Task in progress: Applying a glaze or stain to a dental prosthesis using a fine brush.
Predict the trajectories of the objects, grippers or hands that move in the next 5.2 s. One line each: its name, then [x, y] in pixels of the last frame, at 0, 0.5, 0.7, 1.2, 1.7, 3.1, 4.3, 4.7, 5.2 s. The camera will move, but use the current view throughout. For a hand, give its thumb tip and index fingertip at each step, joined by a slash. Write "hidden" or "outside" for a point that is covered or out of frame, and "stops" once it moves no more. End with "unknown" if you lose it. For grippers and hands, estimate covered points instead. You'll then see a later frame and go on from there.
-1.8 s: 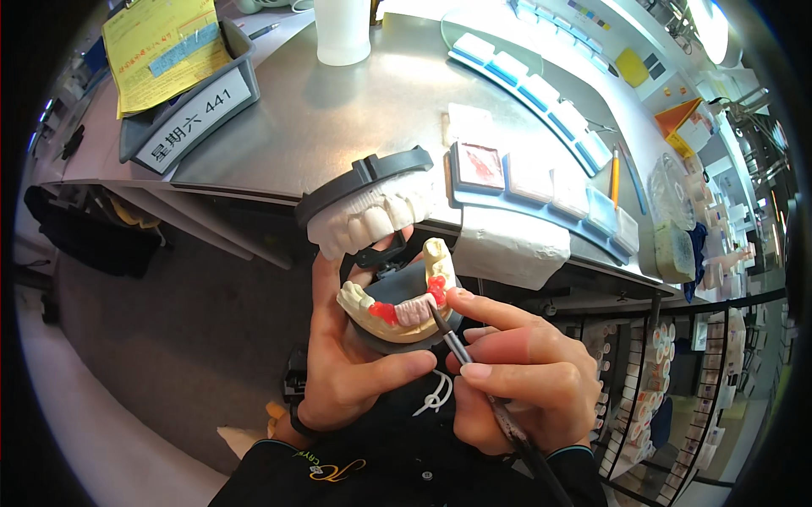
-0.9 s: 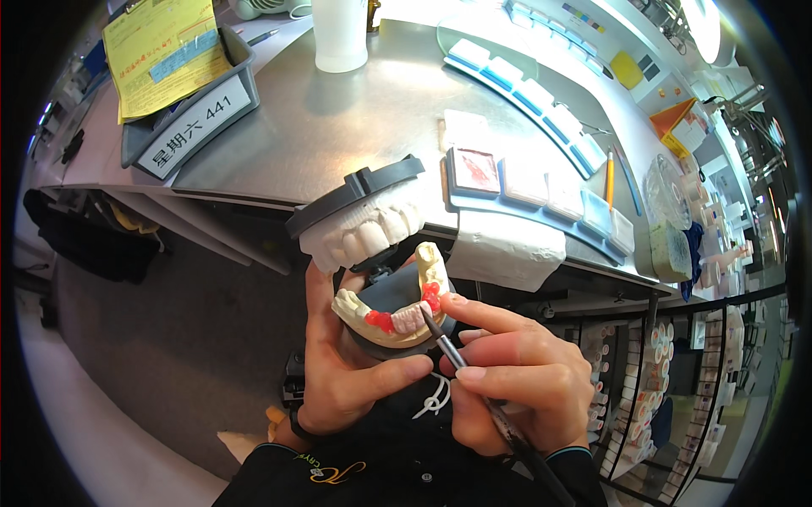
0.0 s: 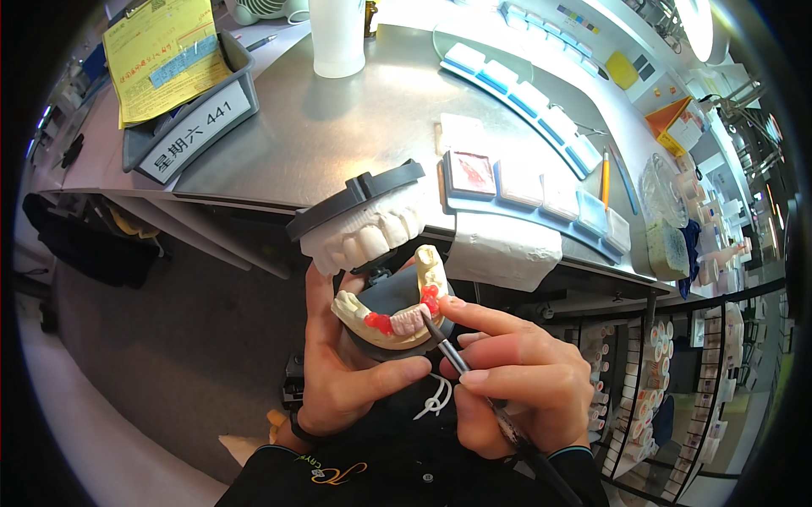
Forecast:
fine black-handled brush: [499, 413] [500, 414] [500, 413] [487, 410] [557, 279] [485, 411] stops
right hand: [447, 381]/[470, 370] [444, 390]/[469, 364] [442, 389]/[465, 367] [433, 381]/[456, 366] [533, 273]/[535, 239] [432, 388]/[449, 362] [437, 375]/[462, 365] stops

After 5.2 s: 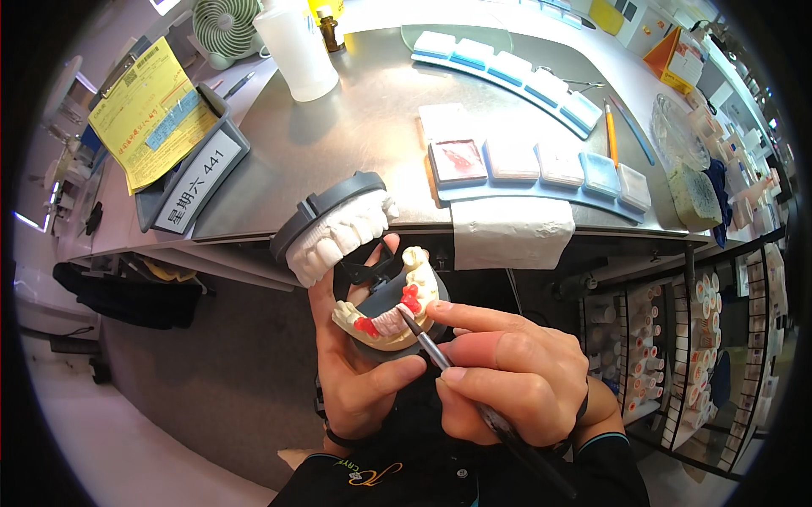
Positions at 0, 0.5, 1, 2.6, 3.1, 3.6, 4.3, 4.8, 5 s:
dental models on gray articulator: [364, 266] [366, 268] [368, 268] [366, 264] [367, 261] [367, 261] [368, 260] [357, 269] [345, 269]
fine black-handled brush: [486, 411] [492, 410] [495, 411] [490, 406] [488, 404] [487, 408] [491, 404] [582, 208] [572, 192]
left hand: [425, 361]/[347, 243] [426, 366]/[336, 239] [427, 367]/[339, 237] [420, 364]/[348, 241] [421, 360]/[341, 237] [421, 360]/[339, 239] [422, 357]/[338, 238] [394, 368]/[332, 237] [384, 367]/[324, 238]
right hand: [435, 373]/[459, 362] [439, 381]/[463, 367] [446, 380]/[469, 372] [442, 372]/[464, 364] [439, 368]/[461, 361] [454, 369]/[462, 366] [443, 374]/[471, 362] [515, 176]/[531, 169] [523, 171]/[521, 168]

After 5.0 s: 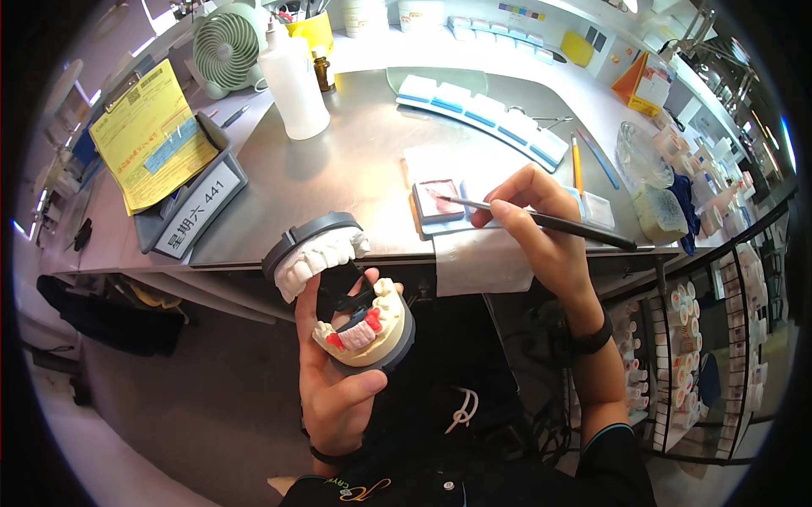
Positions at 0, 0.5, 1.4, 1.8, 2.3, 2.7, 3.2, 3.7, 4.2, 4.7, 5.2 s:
dental models on gray articulator: [343, 293] [343, 289] [353, 287] [354, 286] [355, 287] [358, 288] [354, 288] [364, 289] [402, 308] [419, 316] [410, 317]
fine black-handled brush: [540, 219] [540, 216] [481, 397] [487, 401] [493, 397] [499, 395] [492, 400] [553, 369] [675, 233] [560, 420] [556, 423]
left hand: [381, 379]/[322, 266] [382, 375]/[320, 262] [404, 372]/[332, 266] [407, 371]/[335, 266] [409, 374]/[340, 267] [413, 377]/[339, 267] [408, 374]/[333, 265] [410, 378]/[337, 264] [447, 408]/[366, 260] [457, 407]/[382, 283] [452, 408]/[381, 290]
right hand: [497, 204]/[496, 202] [495, 204]/[496, 208] [433, 377]/[444, 362] [438, 376]/[451, 364] [443, 377]/[457, 361] [444, 376]/[455, 359] [443, 375]/[454, 362] [492, 350]/[517, 323] [664, 205]/[659, 221] [491, 408]/[510, 389] [489, 405]/[508, 394]

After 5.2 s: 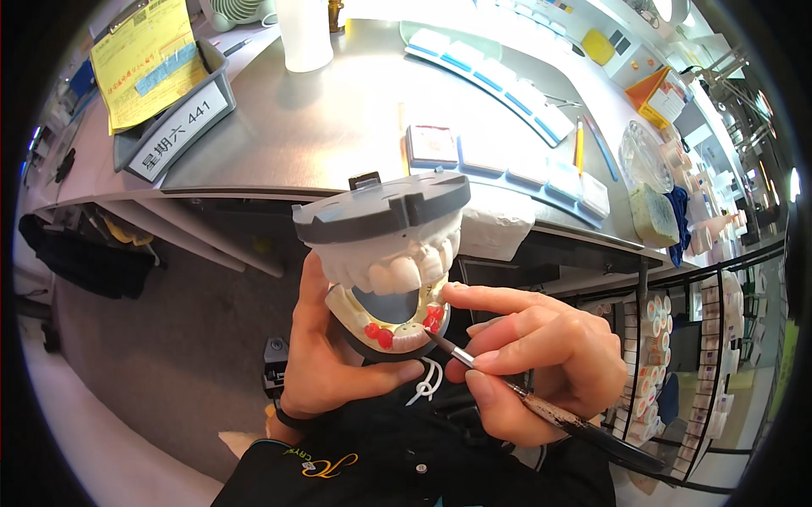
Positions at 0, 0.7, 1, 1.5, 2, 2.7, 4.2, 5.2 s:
dental models on gray articulator: [384, 265] [385, 264] [379, 264] [379, 262] [348, 231] [368, 241] [358, 245] [355, 245]
fine black-handled brush: [538, 404] [547, 405] [544, 405] [535, 410] [689, 242] [501, 397] [501, 401] [507, 405]
left hand: [418, 374]/[357, 231] [416, 376]/[355, 235] [410, 374]/[352, 236] [415, 368]/[352, 224] [387, 344]/[333, 199] [412, 354]/[336, 195] [409, 357]/[320, 196] [410, 357]/[315, 199]
right hand: [462, 374]/[488, 363] [469, 368]/[494, 363] [463, 366]/[487, 361] [462, 367]/[486, 363] [678, 194]/[673, 208] [440, 350]/[461, 348] [434, 355]/[465, 348] [431, 362]/[457, 356]

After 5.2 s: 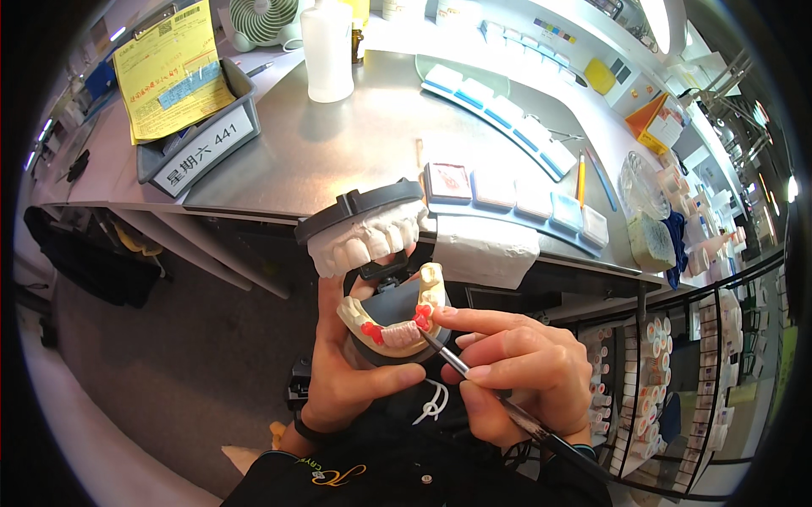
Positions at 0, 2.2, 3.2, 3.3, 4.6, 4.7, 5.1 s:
dental models on gray articulator: [379, 273] hidden [386, 286] [388, 288] [391, 286] [383, 287] [399, 302]
fine black-handled brush: [515, 413] [536, 401] [518, 415] [519, 415] [532, 427] [538, 434] [679, 254]
right hand: [448, 377]/[473, 370] [466, 396]/[482, 392] [469, 405]/[483, 377] [458, 406]/[475, 382] [467, 400]/[488, 389] [480, 414]/[496, 399] [668, 213]/[655, 225]

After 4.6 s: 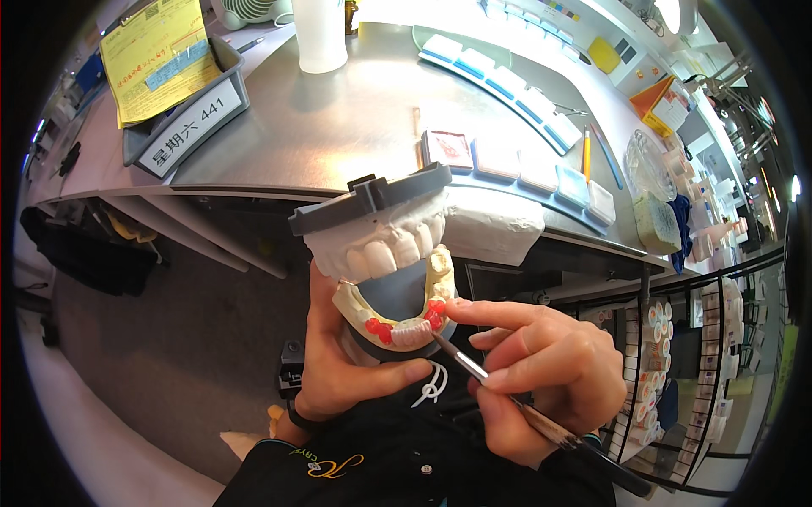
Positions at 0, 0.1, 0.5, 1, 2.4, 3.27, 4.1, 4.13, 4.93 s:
dental models on gray articulator: [384, 262] [376, 263] [393, 279] [391, 242] [343, 257] [334, 213] [367, 233] [369, 236] [393, 242]
fine black-handled brush: [538, 420] [545, 428] [687, 237] [697, 207] [546, 187] [560, 267] [691, 233] [691, 229] [519, 369]
left hand: [430, 368]/[355, 225] [423, 367]/[346, 223] [407, 363]/[369, 229] [377, 281]/[420, 230] [358, 318]/[335, 217] [312, 233]/[354, 201] [394, 320]/[362, 203] [398, 325]/[361, 204] [453, 339]/[371, 205]
right hand: [466, 388]/[490, 377] [481, 404]/[499, 389] [676, 194]/[662, 205] [683, 184]/[680, 182] [498, 166]/[501, 175] [546, 241]/[548, 236] [683, 204]/[680, 213] [679, 205]/[677, 216] [457, 354]/[491, 326]

